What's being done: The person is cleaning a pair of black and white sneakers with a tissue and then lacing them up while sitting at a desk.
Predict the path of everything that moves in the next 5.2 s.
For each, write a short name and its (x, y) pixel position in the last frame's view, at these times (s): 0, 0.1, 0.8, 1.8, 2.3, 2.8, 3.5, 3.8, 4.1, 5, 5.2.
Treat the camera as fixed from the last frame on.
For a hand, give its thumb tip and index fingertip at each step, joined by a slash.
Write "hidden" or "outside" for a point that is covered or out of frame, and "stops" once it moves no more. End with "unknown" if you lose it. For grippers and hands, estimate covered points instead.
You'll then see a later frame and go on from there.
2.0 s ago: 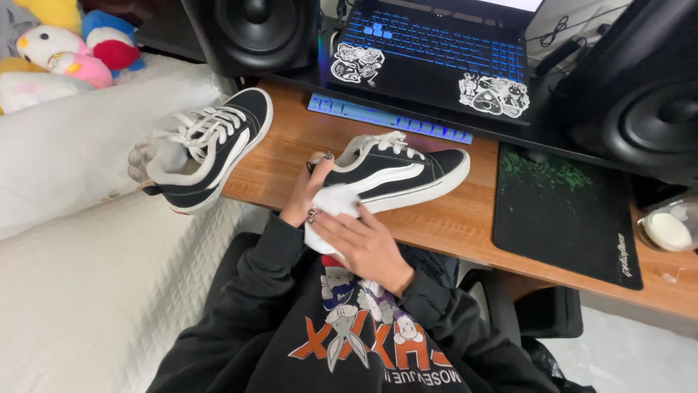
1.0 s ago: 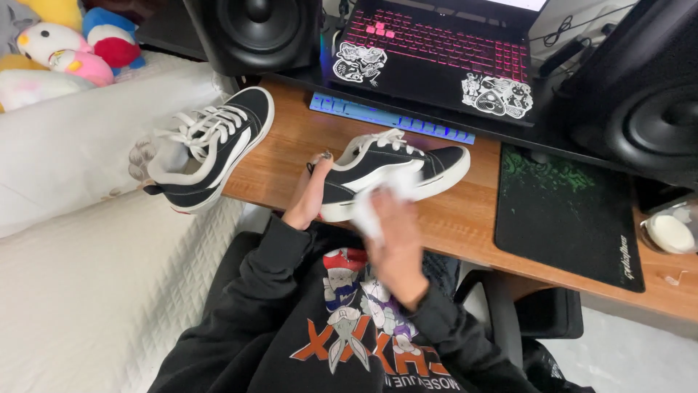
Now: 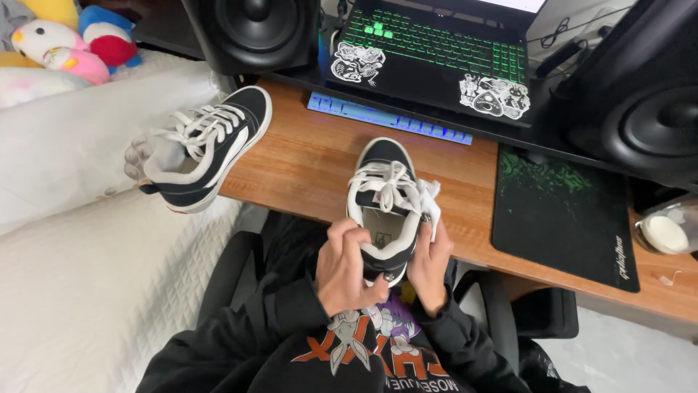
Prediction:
black and white sneaker: (384, 205) (380, 199) (373, 186) (395, 188) (376, 194) (375, 196) (377, 190) (373, 182) (382, 171) (381, 182) (383, 185)
white tissue: (430, 205) (426, 201) (472, 237) (441, 242) (458, 207) (453, 211) (525, 211) (455, 201) (422, 225) (447, 223) (509, 231)
left hand: (387, 280)/(368, 244) (388, 275)/(373, 243) (429, 262)/(400, 227) (414, 233)/(388, 214) (410, 238)/(389, 227) (410, 236)/(386, 226) (412, 229)/(395, 209) (414, 223)/(400, 202) (405, 204)/(402, 186) (422, 219)/(424, 200) (417, 230)/(436, 204)
right hand: (426, 219)/(413, 217) (423, 212)/(413, 211) (487, 233)/(477, 242) (420, 283)/(418, 245) (464, 213)/(442, 207) (448, 235)/(449, 199) (542, 228)/(554, 205) (449, 233)/(454, 200) (411, 260)/(402, 229) (455, 247)/(441, 221) (494, 240)/(510, 239)

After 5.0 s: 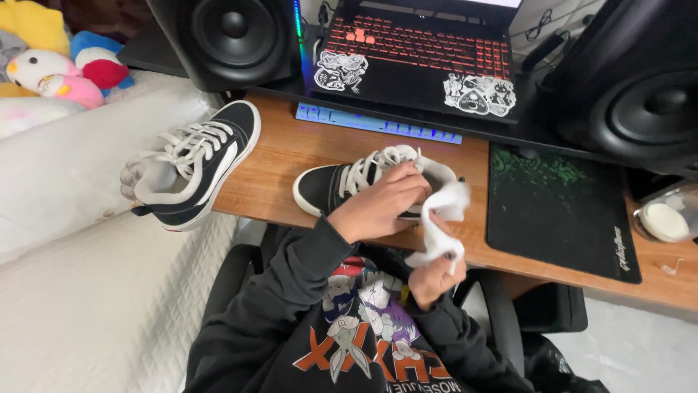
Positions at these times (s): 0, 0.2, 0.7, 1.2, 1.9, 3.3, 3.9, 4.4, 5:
black and white sneaker: (373, 186) (375, 188) (385, 191) (410, 205) (408, 190) (407, 183) (391, 192) (382, 185) (385, 191)
white tissue: (442, 223) (505, 226) (462, 208) (500, 201) (485, 183) (354, 182) (488, 216) (397, 183) (457, 174)
left hand: (417, 219)/(418, 201) (412, 231)/(429, 204) (337, 225)/(338, 170) (369, 248)/(359, 202) (361, 224)/(355, 200) (330, 174)/(342, 188) (337, 195)/(345, 190) (342, 223)/(342, 200) (355, 236)/(352, 201)
right hand: (450, 247)/(436, 221) (491, 236)/(506, 234) (473, 210)/(456, 222) (470, 220)/(488, 193) (481, 202)/(480, 183) (335, 226)/(335, 197) (500, 219)/(505, 201) (366, 224)/(371, 200) (431, 194)/(440, 171)

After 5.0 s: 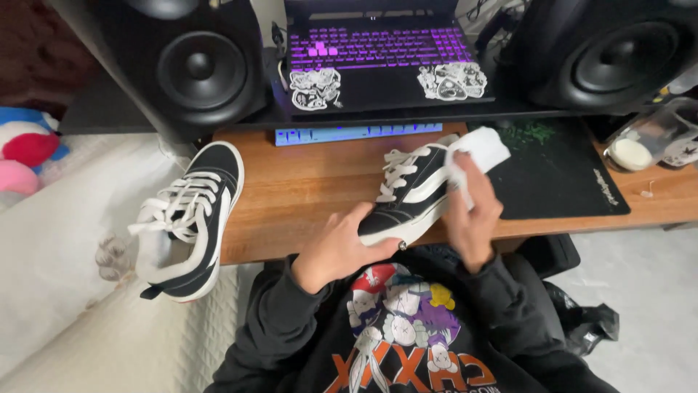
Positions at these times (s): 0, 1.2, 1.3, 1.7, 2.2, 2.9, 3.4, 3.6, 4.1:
black and white sneaker: (414, 192) (425, 191) (420, 193) (418, 193) (416, 200) (429, 194) (427, 183) (425, 185) (424, 190)
white tissue: (476, 157) (427, 221) (452, 196) (479, 180) (464, 169) (414, 219) (417, 211) (400, 224) (395, 206)
left hand: (404, 245)/(377, 210) (402, 252)/(375, 208) (404, 250)/(376, 209) (403, 252)/(375, 214) (404, 256)/(380, 212) (403, 251)/(377, 206) (396, 238)/(372, 191) (389, 234)/(367, 182) (373, 237)/(358, 181)
right hand: (455, 183)/(458, 159) (423, 233)/(413, 211) (447, 213)/(435, 193) (480, 185)/(490, 165) (472, 183)/(466, 167) (420, 228)/(412, 221) (422, 223)/(419, 216) (409, 231)/(407, 225) (405, 218)/(416, 213)

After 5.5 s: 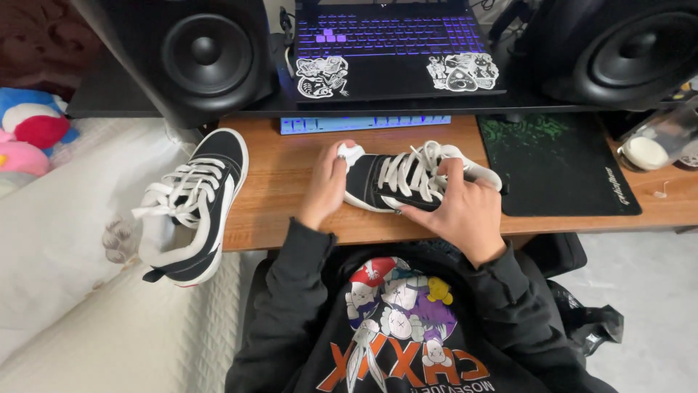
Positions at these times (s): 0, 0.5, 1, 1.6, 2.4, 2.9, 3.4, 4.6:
white tissue: (349, 155) (349, 154) (342, 193) (353, 148) (344, 162) (345, 175) (341, 164) (339, 181)
left hand: (342, 161)/(354, 142) (341, 158)/(349, 145) (331, 190)/(328, 172) (349, 149)/(363, 137) (333, 162)/(344, 147) (360, 188)/(341, 164) (336, 163)/(334, 156) (335, 186)/(340, 166)
right hand: (400, 210)/(447, 176) (401, 214)/(443, 177) (405, 216)/(442, 178) (405, 214)/(440, 180) (401, 213)/(439, 183) (392, 214)/(428, 188) (399, 220)/(411, 193) (405, 225)/(425, 198)

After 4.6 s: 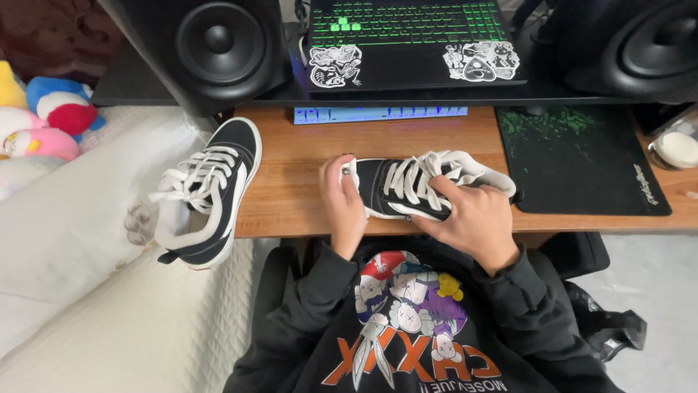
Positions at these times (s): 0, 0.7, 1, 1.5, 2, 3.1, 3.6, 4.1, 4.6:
white tissue: (351, 172) (354, 186) (347, 177) (370, 168) (402, 154) (354, 193) (338, 183) (359, 181) (365, 212)
left hand: (347, 177)/(353, 158) (345, 163)/(346, 157) (371, 146)/(383, 149) (400, 152)/(404, 156) (397, 151)/(402, 163) (360, 220)/(368, 203) (382, 172)/(392, 158) (378, 207)/(383, 194) (361, 231)/(366, 222)
right hand: (417, 218)/(438, 191) (415, 223)/(434, 201) (414, 221)/(434, 202) (414, 222)/(434, 199) (413, 223)/(435, 199) (412, 225)/(436, 199) (410, 222)/(434, 197) (411, 221)/(436, 199) (432, 210)/(450, 193)

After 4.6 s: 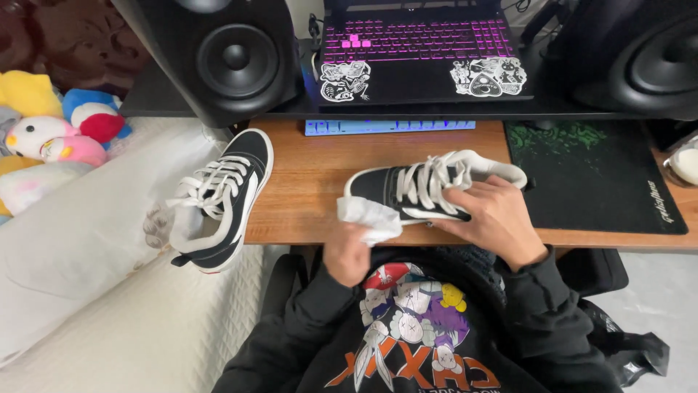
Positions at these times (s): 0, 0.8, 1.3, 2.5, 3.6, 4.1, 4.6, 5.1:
black and white sneaker: (434, 188) (399, 196) (410, 203) (401, 208) stops
white tissue: (370, 218) (362, 206) (372, 212) (370, 207) (324, 173) (470, 196) (585, 181) (580, 184)
left hand: (365, 237)/(370, 228) (376, 177)/(387, 153) (395, 196)/(397, 189) (386, 186)/(389, 185) (326, 175)/(329, 143) (414, 235)/(399, 177) (408, 213)/(399, 186) (377, 186)/(387, 188)
right hand: (434, 218)/(452, 202) (429, 199)/(428, 188) (444, 199)/(436, 191) (438, 160)/(431, 157) (457, 176)/(468, 166) (472, 186)/(484, 172) (583, 169)/(649, 145) (410, 191)/(391, 174)

